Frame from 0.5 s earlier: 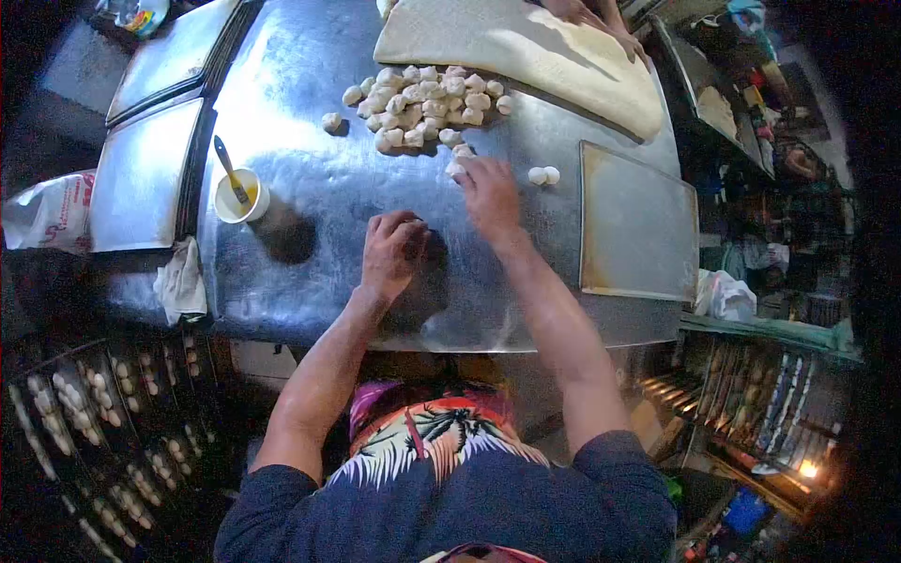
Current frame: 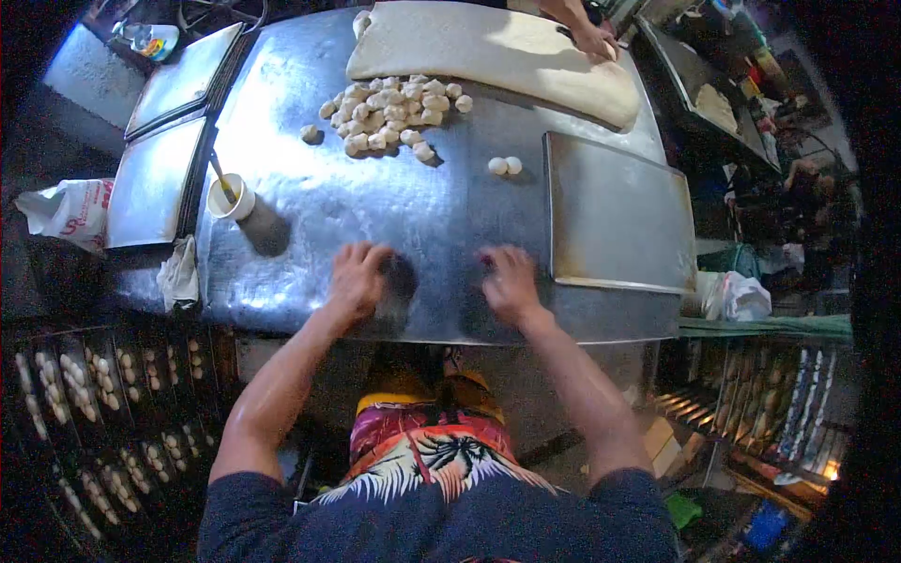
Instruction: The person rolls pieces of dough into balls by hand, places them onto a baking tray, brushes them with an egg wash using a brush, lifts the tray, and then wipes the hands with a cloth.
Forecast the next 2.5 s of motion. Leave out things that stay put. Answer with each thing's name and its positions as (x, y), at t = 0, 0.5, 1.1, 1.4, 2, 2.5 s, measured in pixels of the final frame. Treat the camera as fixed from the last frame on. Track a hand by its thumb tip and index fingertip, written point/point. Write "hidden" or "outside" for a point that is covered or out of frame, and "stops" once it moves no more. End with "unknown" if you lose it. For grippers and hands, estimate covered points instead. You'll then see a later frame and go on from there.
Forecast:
small dough ball: hidden hidden hidden hidden (499, 218) (520, 176)
small dough ball: hidden hidden hidden hidden (313, 226) (504, 177)
left hand: (371, 270)/(384, 250) (372, 233)/(386, 218) (339, 233)/(352, 217) (334, 216)/(349, 202) (324, 224)/(315, 213) (504, 187)/(504, 168)
right hand: (486, 273)/(485, 260) (474, 222)/(469, 215) (485, 217)/(482, 206) (490, 207)/(484, 188) (495, 223)/(501, 205) (525, 187)/(528, 160)

